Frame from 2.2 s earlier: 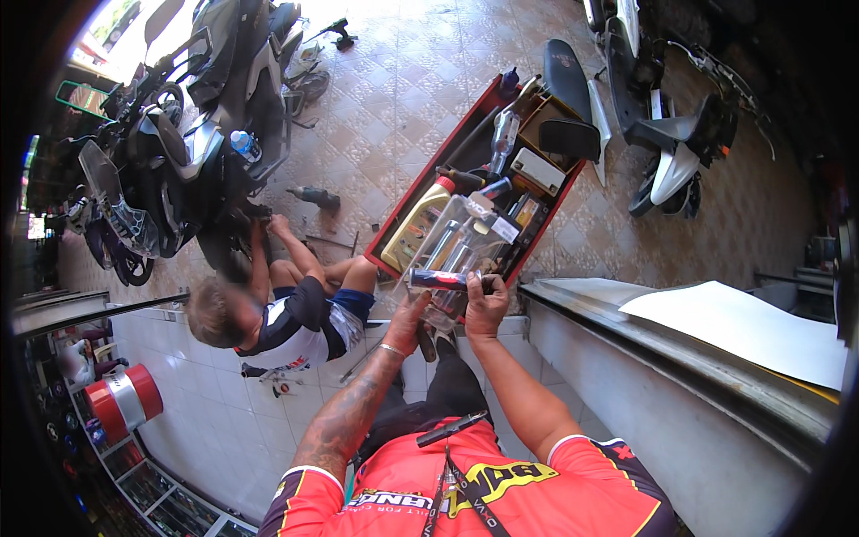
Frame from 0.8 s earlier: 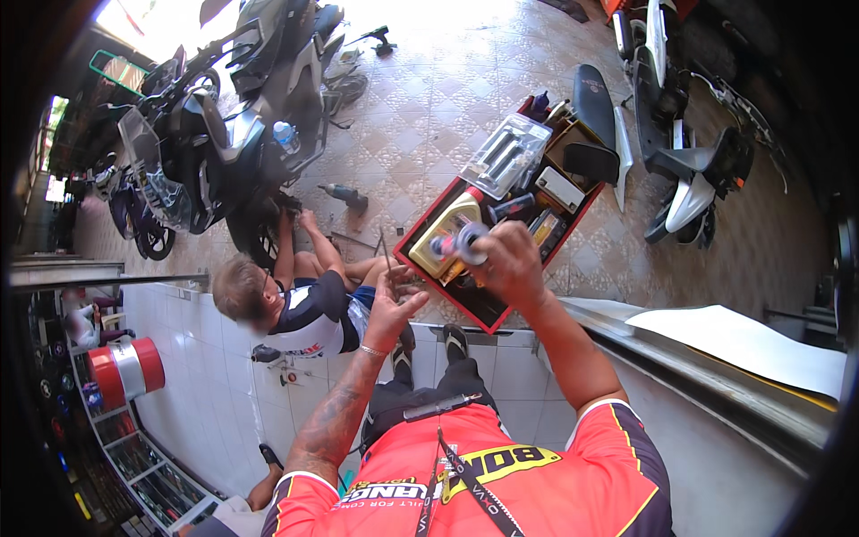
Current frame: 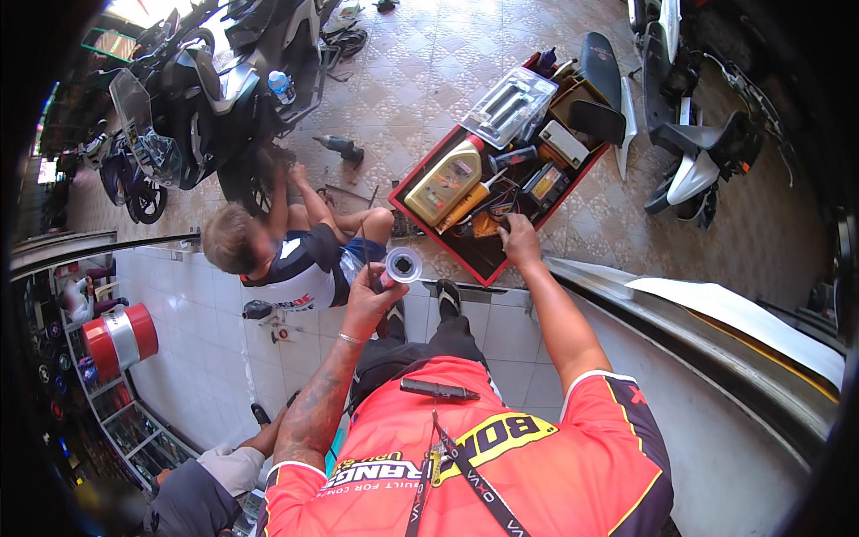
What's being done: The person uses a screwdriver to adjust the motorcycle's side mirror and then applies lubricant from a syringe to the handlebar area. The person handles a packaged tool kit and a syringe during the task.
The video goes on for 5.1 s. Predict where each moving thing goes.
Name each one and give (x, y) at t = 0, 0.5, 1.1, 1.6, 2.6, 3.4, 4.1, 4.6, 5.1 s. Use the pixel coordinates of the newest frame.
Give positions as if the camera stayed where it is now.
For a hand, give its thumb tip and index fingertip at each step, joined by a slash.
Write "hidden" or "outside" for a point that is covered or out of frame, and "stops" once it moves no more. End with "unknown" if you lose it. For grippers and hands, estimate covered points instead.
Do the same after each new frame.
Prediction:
black and red handlebar grip with clear flange: (399, 268) (390, 281) (365, 286) (340, 314) (356, 339) (337, 295) (367, 319) (304, 375) (271, 392)
black and red handlebar grip with clear flange: (511, 158) (510, 157) (465, 182) (366, 329) (428, 386) (532, 178) (500, 175) stops
long screwdriver with dark handle: (369, 282) (365, 289) (343, 299) (300, 299) (323, 329) (327, 330) (330, 331) (283, 376) (262, 391)
left hand: (405, 288)/(392, 275) (400, 301)/(386, 288) (380, 307)/(365, 295) (358, 330)/(346, 297) (374, 346)/(356, 319) (379, 310)/(368, 290) (362, 335)/(348, 306) (319, 379)/(304, 362) (283, 393)/(269, 381)
right hand: (501, 229)/(506, 219) (508, 167)/(507, 159) (476, 191)/(478, 164) (385, 309)/(368, 286) (396, 386)/(387, 348) (516, 184)/(526, 183) (374, 327)/(373, 302) (299, 386)/(315, 367) (286, 408)/(276, 393)

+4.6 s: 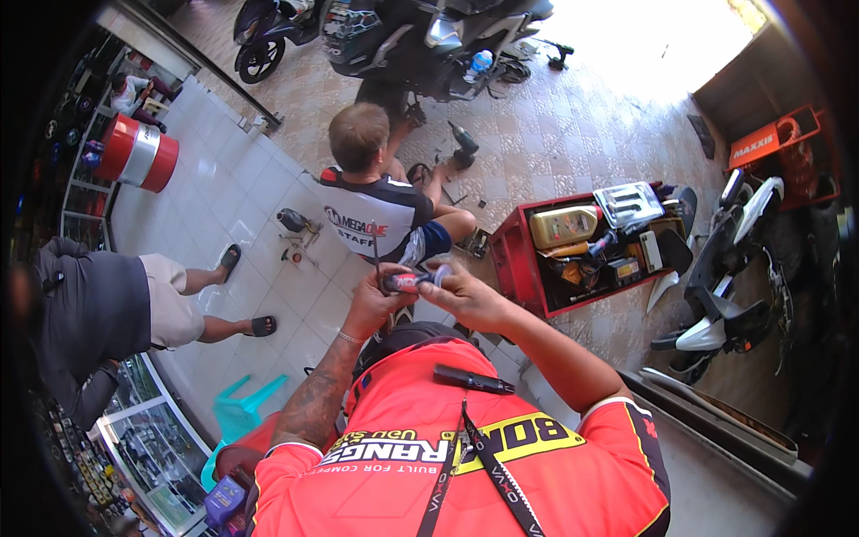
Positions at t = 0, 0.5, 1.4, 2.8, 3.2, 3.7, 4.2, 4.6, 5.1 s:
black and red handlebar grip with clear flange: (413, 282) (334, 283) (246, 287) (248, 272) (264, 280) (263, 274) (253, 268) (253, 267) hidden
long screwdriver with dark handle: (378, 273) (312, 277) (232, 297) (231, 283) (247, 291) (247, 285) (242, 275) (241, 273) hidden
left hand: (418, 296)/(411, 274) (341, 292)/(332, 272) (251, 295)/(246, 285) (245, 272)/(245, 277) (260, 282)/(261, 284) (261, 274)/(263, 277) (255, 265)/(256, 269) (254, 263)/(255, 268) (249, 261)/(250, 266)
right hand: (425, 285)/(430, 282) (350, 305)/(349, 285) (247, 276)/(257, 282) (292, 220)/(291, 216) (296, 226)/(298, 226) (298, 227)/(299, 226) (300, 221)/(293, 219) (300, 221)/(292, 220) (284, 226)/(286, 219)

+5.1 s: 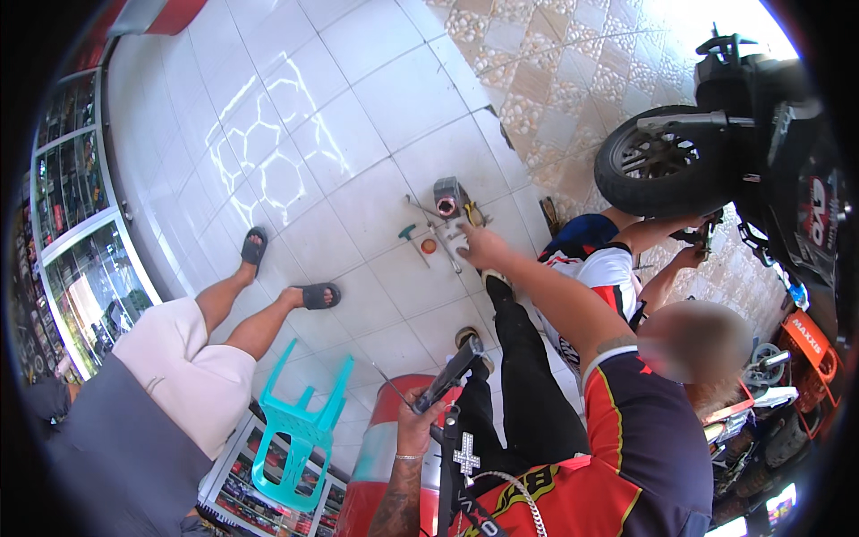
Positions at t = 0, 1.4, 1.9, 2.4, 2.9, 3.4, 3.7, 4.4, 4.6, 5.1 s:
left hand: (443, 403)/(431, 391) (292, 428)/(263, 353) unknown
right hand: (461, 251)/(460, 227) (314, 516)/(344, 364) unknown

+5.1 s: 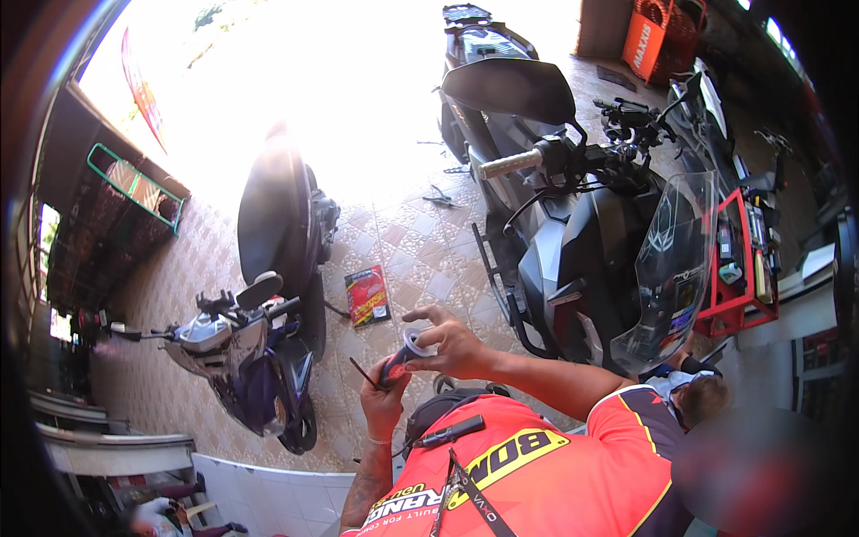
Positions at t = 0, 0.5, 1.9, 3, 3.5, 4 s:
black and red handlebar grip with clear flange: (401, 361) (390, 297) hidden (473, 201) (462, 200) (460, 189)
long screwdriver with dark handle: (373, 383) (362, 309) (487, 162) (514, 170) stops
left hand: (408, 375)/(395, 361) (392, 317)/(388, 303) (491, 181)/(509, 173) (503, 187)/(520, 200) (493, 187)/(518, 202) (491, 183)/(511, 198)
right hand: (412, 373)/(410, 357) (396, 290)/(411, 275) (462, 235)/(490, 233) (463, 190)/(485, 209) (451, 186)/(477, 211) (450, 180)/(475, 202)

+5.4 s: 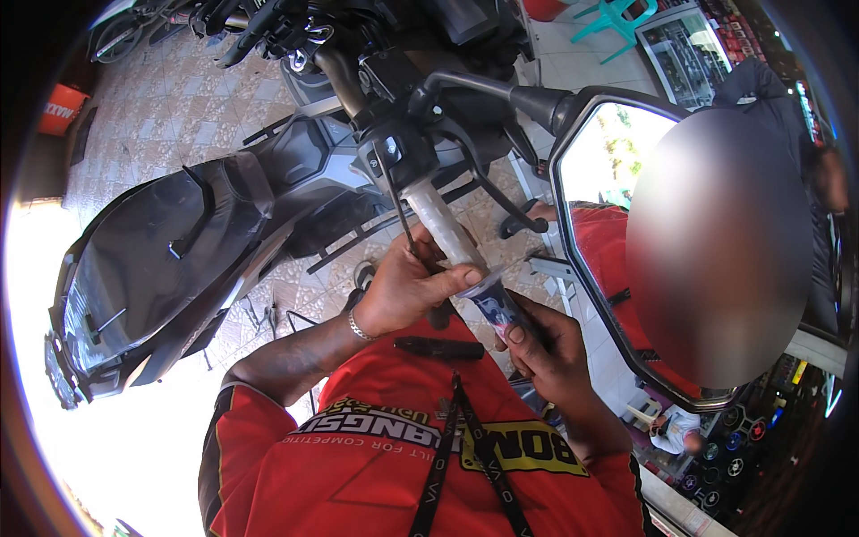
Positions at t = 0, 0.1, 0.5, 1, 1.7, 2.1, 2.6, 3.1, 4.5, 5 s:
long screwdriver with dark handle: (409, 238) (410, 238) (409, 236) (412, 242) (395, 225) (399, 226) (360, 224) (366, 223) (368, 229) (361, 239)
left hand: (476, 278)/(466, 240) (475, 278)/(465, 243) (475, 277)/(464, 243) (471, 282)/(468, 251) (462, 251)/(456, 221) (467, 251)/(462, 232) (439, 243)/(413, 204) (423, 231)/(404, 207) (419, 238)/(393, 203) (411, 248)/(383, 212)
right hand: (510, 332)/(499, 295) (506, 331)/(500, 292) (507, 325)/(491, 276) (500, 335)/(496, 285) (556, 386)/(558, 287) (569, 397)/(508, 323) (540, 350)/(518, 296) (427, 245)/(419, 247) (435, 206)/(405, 193) (410, 192)/(422, 217)

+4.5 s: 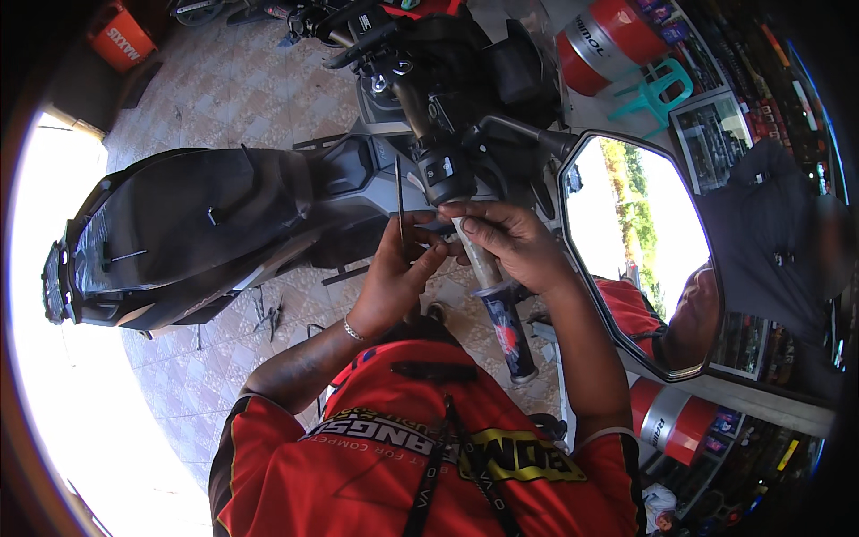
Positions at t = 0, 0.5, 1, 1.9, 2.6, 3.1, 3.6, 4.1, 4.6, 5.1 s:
black and red handlebar grip with clear flange: (509, 334) (509, 334) (514, 332) (508, 337) (499, 330) (501, 336) (497, 335) (496, 331) (493, 325) (487, 316)
long screwdriver with dark handle: (403, 236) (395, 244) (374, 224) (493, 39) (584, 76) (583, 100) (582, 101) (586, 104) stops
left hand: (444, 252)/(428, 220) (436, 260)/(418, 226) (417, 246)/(394, 206) (526, 73)/(506, 56) (611, 122)/(605, 114) (607, 150)/(607, 141) (609, 151)/(604, 138) (611, 152)/(604, 129) (613, 154)/(604, 128) (610, 155)/(605, 122)
right hand: (465, 223)/(444, 209) (447, 209)/(450, 235) (510, 362)/(521, 324) (488, 353)/(511, 305) (487, 345)/(504, 306) (485, 350)/(506, 314) (481, 355)/(502, 312) (484, 348)/(510, 303) (479, 339)/(505, 297) (475, 333)/(501, 290)

